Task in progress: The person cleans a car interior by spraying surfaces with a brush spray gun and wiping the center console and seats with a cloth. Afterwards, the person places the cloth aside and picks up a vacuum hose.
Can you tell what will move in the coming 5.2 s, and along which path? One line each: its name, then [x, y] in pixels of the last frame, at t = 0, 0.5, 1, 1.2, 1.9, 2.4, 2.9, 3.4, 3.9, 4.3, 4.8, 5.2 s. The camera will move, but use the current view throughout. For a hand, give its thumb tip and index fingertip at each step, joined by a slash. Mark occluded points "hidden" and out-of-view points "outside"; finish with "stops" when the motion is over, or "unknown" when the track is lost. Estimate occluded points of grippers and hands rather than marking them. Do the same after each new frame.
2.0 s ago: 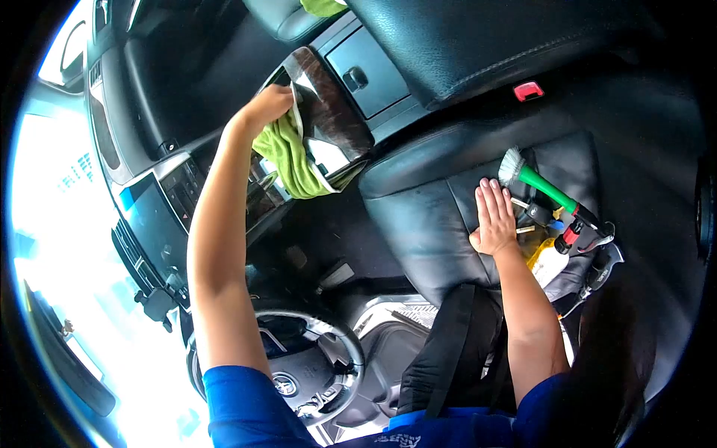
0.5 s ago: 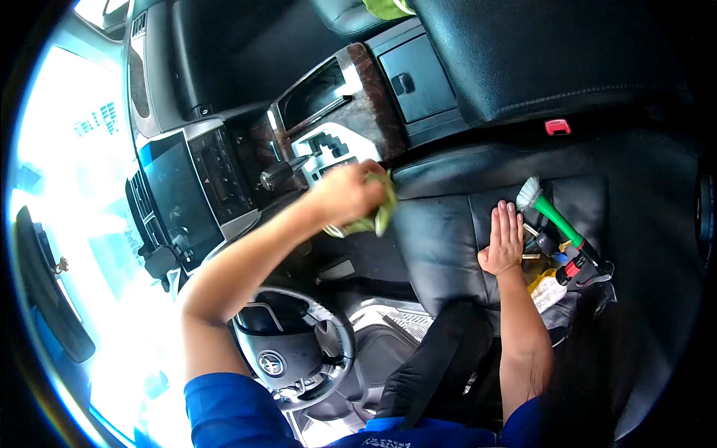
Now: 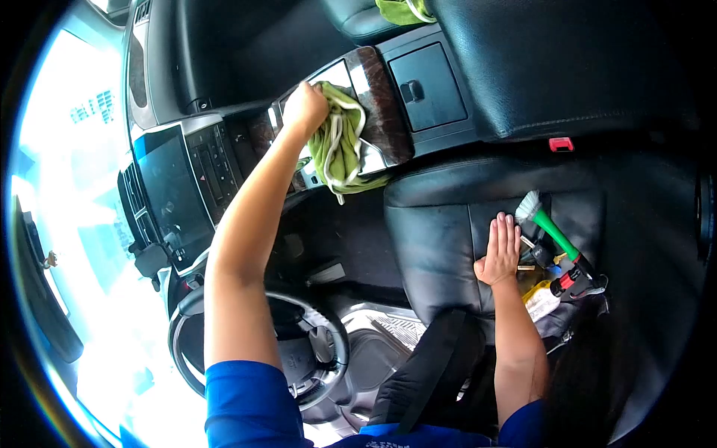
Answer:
green microfiber cloth with white trim: [338, 140] [337, 117] [372, 65] [326, 159] [310, 121] [430, 187] [420, 246] [300, 142] [289, 128] [352, 170] [334, 140] [343, 137]
left hand: [318, 84]/[309, 91] [315, 96]/[295, 81] [348, 73]/[339, 49] [289, 107]/[268, 106] [330, 117]/[303, 109] [371, 229]/[378, 209] [369, 221]/[377, 213] [381, 219]/[386, 216] [388, 213]/[391, 215] [377, 213]/[386, 210] stops

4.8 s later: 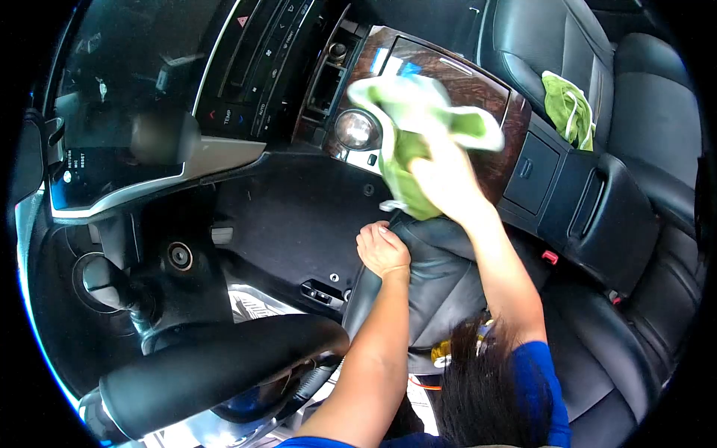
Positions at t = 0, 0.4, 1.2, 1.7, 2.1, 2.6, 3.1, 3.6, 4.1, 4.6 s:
green microfiber cloth with white trim: [412, 129] [413, 130] [495, 204] [495, 204] [495, 204] [495, 204] [495, 204] [495, 204] [420, 440] outside
left hand: [383, 227]/[386, 225] [383, 227]/[385, 225] [382, 226]/[386, 223] [383, 226]/[386, 226] [385, 227]/[388, 225] [379, 220]/[377, 224] [373, 247]/[372, 232] [395, 327]/[390, 315] [398, 335]/[392, 325] outside
right hand: [432, 159]/[424, 125] [418, 161]/[416, 134] [564, 291]/[568, 281] [498, 348]/[518, 344] [494, 352]/[515, 347] [485, 373]/[510, 371] [472, 387]/[493, 386] [483, 241]/[496, 222] [454, 442]/[444, 445] outside

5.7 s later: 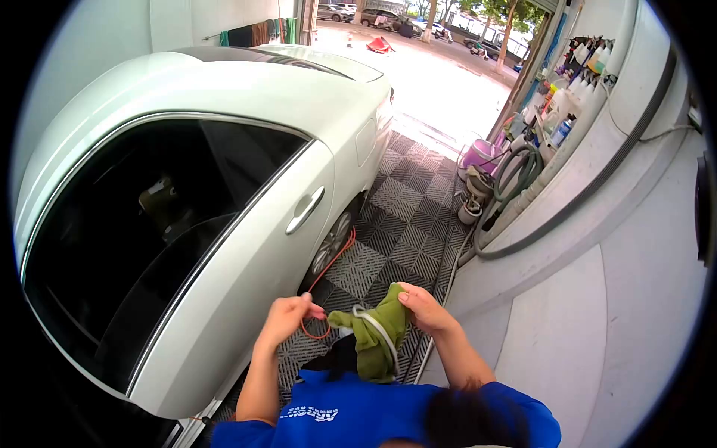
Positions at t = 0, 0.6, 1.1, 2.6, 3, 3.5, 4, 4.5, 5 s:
green microfiber cloth with white trim: [378, 334] [415, 217] [412, 176] [317, 283] [245, 274] [191, 346] [83, 296] [59, 282] [62, 264]
white rear car door: [213, 263] [226, 247] [296, 301] outside stops
left hand: [308, 297]/[318, 304] [315, 216]/[305, 212] [394, 274]/[383, 268] [322, 311]/[315, 313] [276, 308]/[274, 310] [186, 342]/[188, 345] [76, 293]/[66, 293] [44, 271]/[35, 273] [60, 253]/[56, 253]
right hand: [397, 295]/[382, 292] [427, 191]/[414, 197] [412, 163]/[405, 172] [307, 248]/[299, 258] [213, 231]/[209, 225] [172, 282]/[172, 276] [169, 275]/[166, 269] stops

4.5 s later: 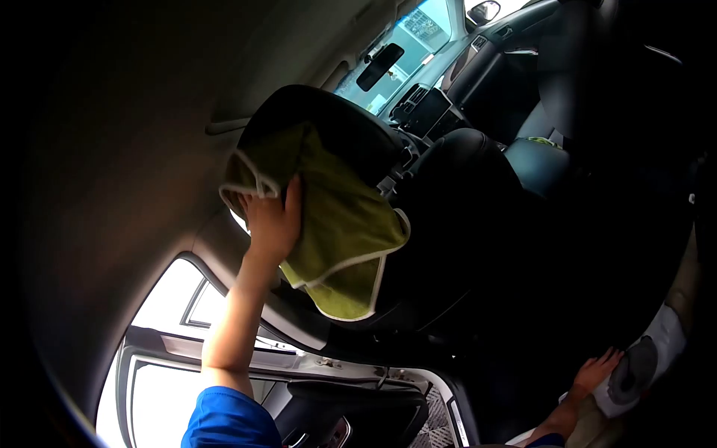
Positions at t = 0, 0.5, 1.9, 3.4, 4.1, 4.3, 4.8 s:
green microfiber cloth with white trim: [325, 218] [363, 197] [426, 184] [540, 262] [504, 290] [464, 336] [458, 329]
left hand: [291, 174]/[271, 156] [389, 160]/[392, 136] [464, 158]/[471, 141] [554, 262]/[554, 254] [496, 300]/[512, 295] [489, 326]/[501, 310] [467, 328]/[471, 315]

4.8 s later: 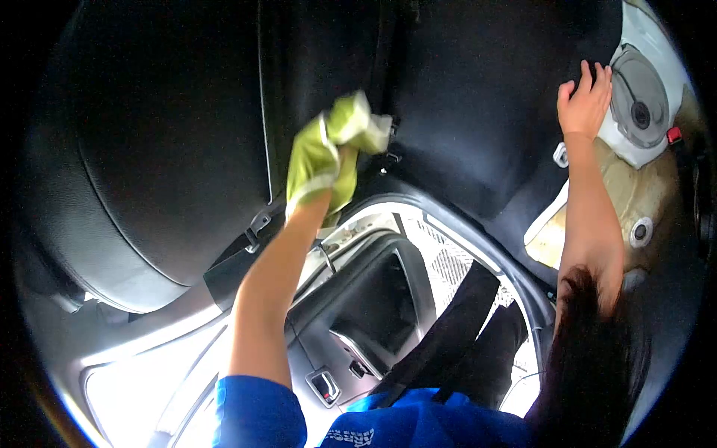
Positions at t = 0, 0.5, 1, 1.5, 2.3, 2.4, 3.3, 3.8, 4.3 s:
green microfiber cloth with white trim: [330, 151] [312, 95] [264, 17] [285, 33] [267, 10] outside [234, 50] [87, 110] [198, 121]
left hand: [340, 141]/[332, 121] [328, 105]/[316, 85] [277, 69]/[266, 54] [260, 74]/[249, 50] [260, 73]/[224, 48] [263, 68]/[228, 42] [237, 126]/[203, 102] unknown

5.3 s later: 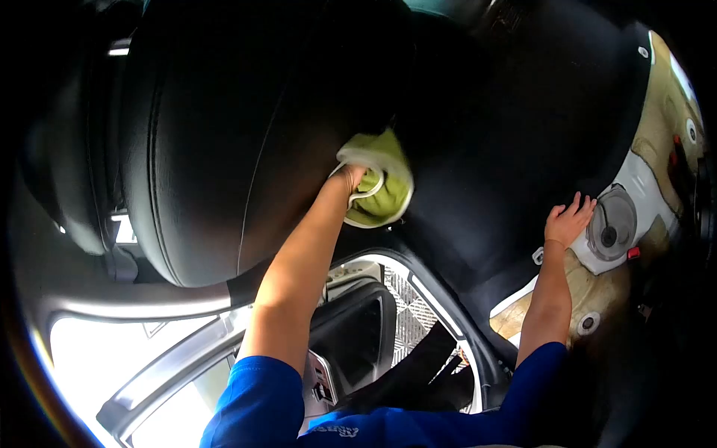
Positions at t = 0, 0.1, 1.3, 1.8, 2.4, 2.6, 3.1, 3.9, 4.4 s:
green microfiber cloth with white trim: [379, 179] [385, 169] [339, 218] [209, 314] [163, 253] [313, 255] [368, 223] [389, 217] [400, 209]
left hand: [383, 131]/[394, 130] [388, 115]/[400, 114] [352, 223]/[335, 203] [235, 317]/[214, 292] [159, 269]/[165, 242] [243, 236]/[251, 218] [321, 200]/[331, 190] [354, 212]/[358, 214] [374, 199]/[390, 191]

